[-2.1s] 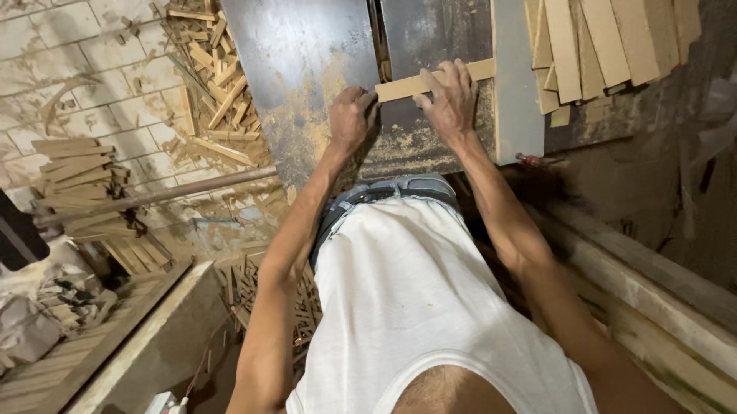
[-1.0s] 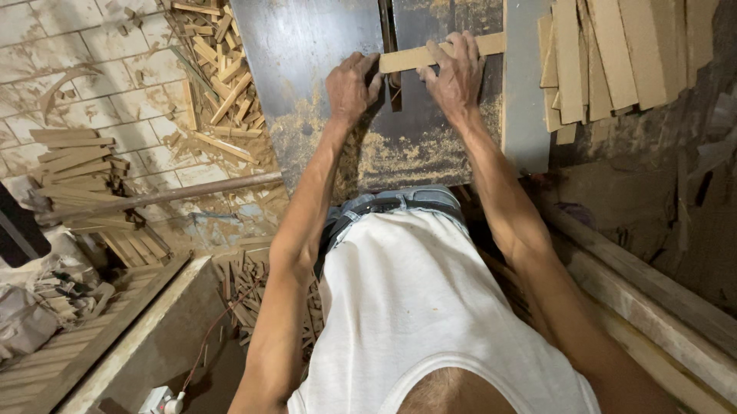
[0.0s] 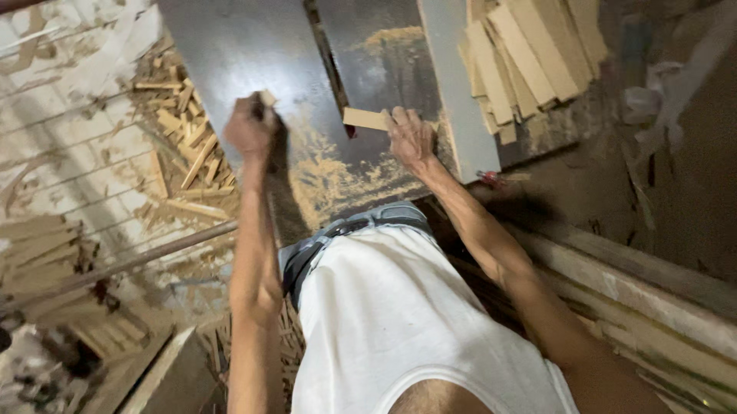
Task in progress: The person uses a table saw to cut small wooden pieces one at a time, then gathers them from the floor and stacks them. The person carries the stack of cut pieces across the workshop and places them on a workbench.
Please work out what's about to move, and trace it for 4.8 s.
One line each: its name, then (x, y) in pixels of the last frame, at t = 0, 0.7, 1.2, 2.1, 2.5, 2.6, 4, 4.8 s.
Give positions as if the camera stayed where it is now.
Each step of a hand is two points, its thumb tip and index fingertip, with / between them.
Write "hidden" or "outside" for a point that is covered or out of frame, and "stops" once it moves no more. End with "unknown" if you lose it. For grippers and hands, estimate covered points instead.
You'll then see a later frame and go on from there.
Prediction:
flat tan wooden strip: (390, 123) (485, 51) hidden hidden hidden hidden hidden hidden
bundle of wooden strips: hidden hidden hidden hidden hidden hidden (264, 282) (286, 254)
small square wood offcut: (266, 99) (222, 85) hidden hidden hidden hidden hidden hidden
left hand: (266, 99)/(263, 93) (196, 271)/(175, 268) (391, 348)/(391, 343) (322, 313)/(318, 308) (333, 288)/(333, 284) (342, 287)/(342, 284) (267, 270)/(270, 272) (288, 249)/(274, 253)
right hand: (387, 119)/(388, 112) (471, 85)/(480, 62) (347, 220)/(330, 212) (325, 277)/(319, 272) (326, 266)/(322, 260) (323, 271)/(320, 266) (290, 287)/(277, 283) (229, 276)/(222, 273)

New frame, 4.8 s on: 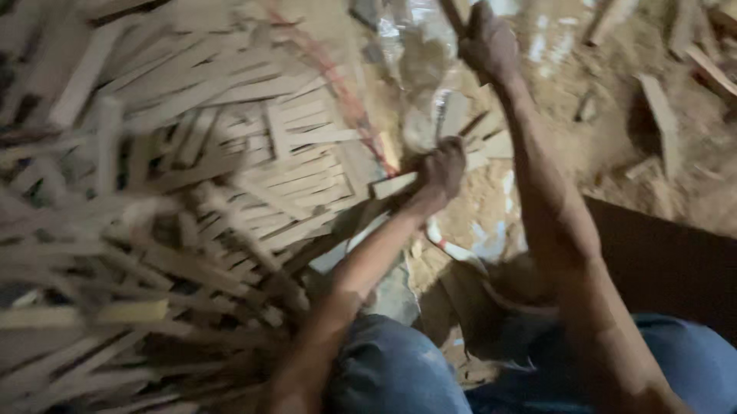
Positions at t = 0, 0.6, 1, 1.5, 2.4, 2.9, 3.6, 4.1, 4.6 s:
bundle of wooden strips: (443, 164) (403, 93) (426, 107) (374, 116) (438, 137) (402, 135) (431, 171) (476, 199) (720, 150)
left hand: (454, 168)/(451, 138) (423, 113)/(417, 101) (446, 110)/(443, 101) (396, 129)/(399, 111) (448, 133)/(450, 107) (435, 140)/(433, 111) (456, 174)/(451, 145) (487, 183)/(479, 149) (600, 226)/(590, 173)
right hand: (454, 24)/(465, 5) (508, 118)/(533, 101) (463, 169)/(475, 140) (429, 124)/(452, 121) (509, 153)/(521, 124) unknown

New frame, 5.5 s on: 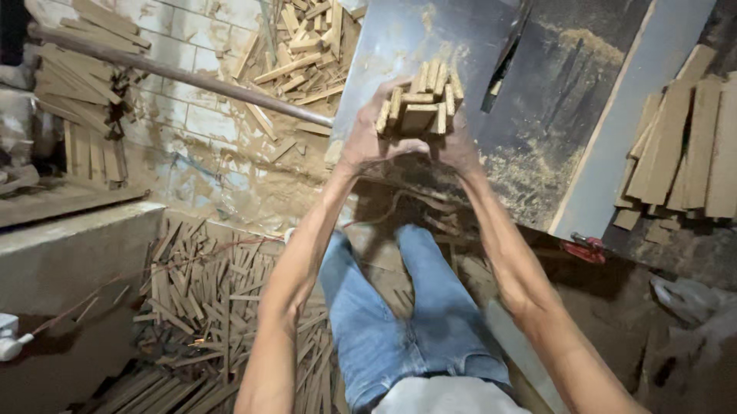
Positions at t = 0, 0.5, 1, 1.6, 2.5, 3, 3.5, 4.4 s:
bundle of wooden strips: (420, 101) (414, 124) (439, 157) (454, 155) (481, 183) (484, 175) (490, 177) (510, 179)
left hand: (427, 149)/(409, 81) (419, 118)/(424, 107) (444, 150)/(431, 143) (447, 156)/(439, 138) (462, 216)/(486, 155) (433, 207)/(482, 150) (445, 196)/(476, 143) (459, 144)/(461, 135)
right hand: (404, 136)/(422, 88) (419, 140)/(423, 125) (435, 171)/(440, 156) (463, 171)/(455, 162) (475, 185)/(473, 181) (469, 208)/(443, 214) (484, 192)/(505, 165) (513, 191)/(522, 166)

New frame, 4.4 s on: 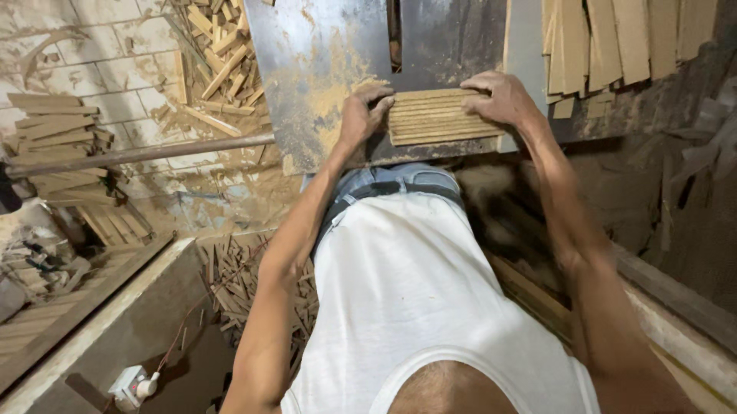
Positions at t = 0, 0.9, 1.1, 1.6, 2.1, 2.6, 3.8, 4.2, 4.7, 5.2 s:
flat tan wooden strip: hidden (433, 79) (434, 64) (440, 57) (440, 35) (443, 13) hidden hidden hidden hidden
flat tan wooden strip: hidden hidden hidden hidden hidden hidden hidden (436, 96) (426, 74) (440, 65)
left hand: (391, 97)/(391, 87) (377, 76)/(380, 79) (374, 64)/(376, 58) (376, 73)/(377, 51) (386, 44)/(379, 18) (381, 22)/outside (371, 106)/(369, 89) (381, 112)/(374, 82) (368, 81)/(371, 72) (387, 68)/(384, 62)
right hand: (461, 114)/(462, 85) (444, 76)/(444, 72) (437, 80)/(436, 54) (416, 78)/(425, 50) (414, 59)/(424, 27) (414, 37)/(423, 3) (512, 81)/(507, 63) (464, 113)/(466, 93) (440, 74)/(440, 69) (438, 74)/(432, 54)

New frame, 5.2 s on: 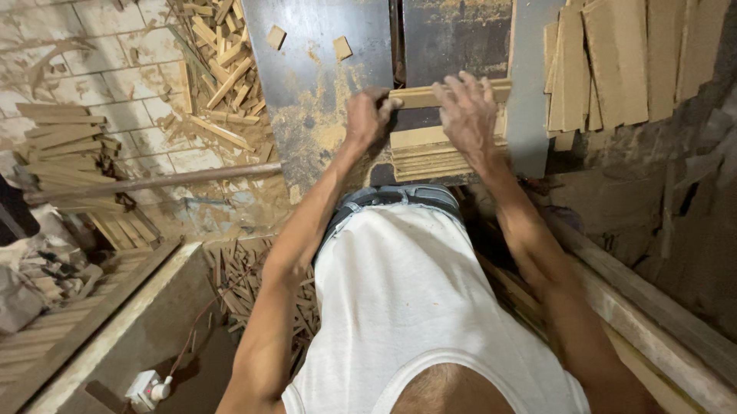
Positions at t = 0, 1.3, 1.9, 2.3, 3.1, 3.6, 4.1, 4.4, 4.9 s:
flat tan wooden strip: (447, 94) (446, 84) (448, 51) (448, 34) (504, 48) (650, 55) hidden hidden hidden
flat tan wooden strip: hidden hidden hidden hidden hidden hidden hidden (447, 141) (431, 110)
left hand: (396, 97)/(393, 90) (390, 97)/(387, 71) (384, 64)/(385, 37) (386, 45)/(386, 18) (379, 96)/(367, 69) (339, 65)/(348, 46) (398, 155)/(393, 127) (396, 156)/(391, 136) (379, 115)/(385, 114)
right hand: (444, 102)/(439, 83) (431, 95)/(433, 76) (430, 66)/(432, 44) (431, 45)/(431, 20) (501, 56)/(516, 45) (657, 49)/(676, 43) (491, 144)/(487, 117) (482, 146)/(479, 128) (453, 109)/(452, 97)

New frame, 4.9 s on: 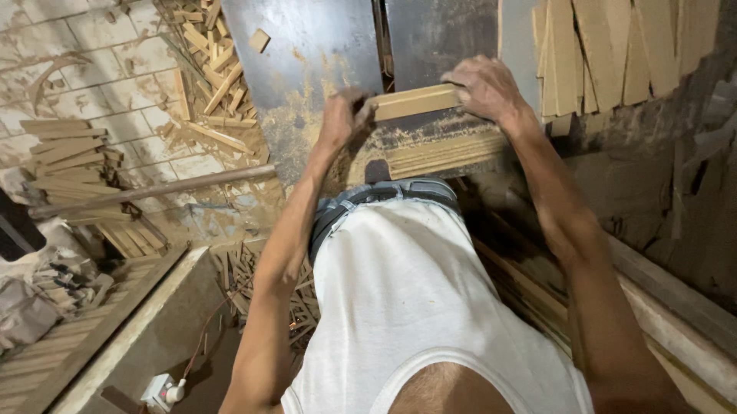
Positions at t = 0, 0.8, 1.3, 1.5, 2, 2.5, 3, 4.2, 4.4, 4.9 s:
flat tan wooden strip: (426, 100) (443, 89) (440, 83) (439, 59) (439, 31) (454, 61) (615, 69) (596, 54) stops
flat tan wooden strip: hidden hidden hidden hidden hidden hidden hidden (424, 95) (439, 90) (437, 87)
small square wood offcut: hidden hidden hidden hidden hidden (327, 38) (269, 45) stops
left hand: (373, 108)/(379, 106) (385, 109)/(388, 87) (383, 96)/(380, 76) (380, 78)/(376, 55) (378, 44)/(373, 17) (323, 40)/(320, 35) (370, 147)/(376, 132) (364, 103)/(367, 98) (378, 96)/(371, 80) (374, 103)/(375, 81)
right hand: (449, 97)/(446, 85) (433, 103)/(432, 78) (432, 86)/(431, 71) (429, 62)/(428, 49) (428, 39)/(425, 20) (449, 62)/(445, 44) (630, 42)/(659, 18) (439, 92)/(437, 71) (438, 97)/(431, 79) (430, 92)/(426, 76)

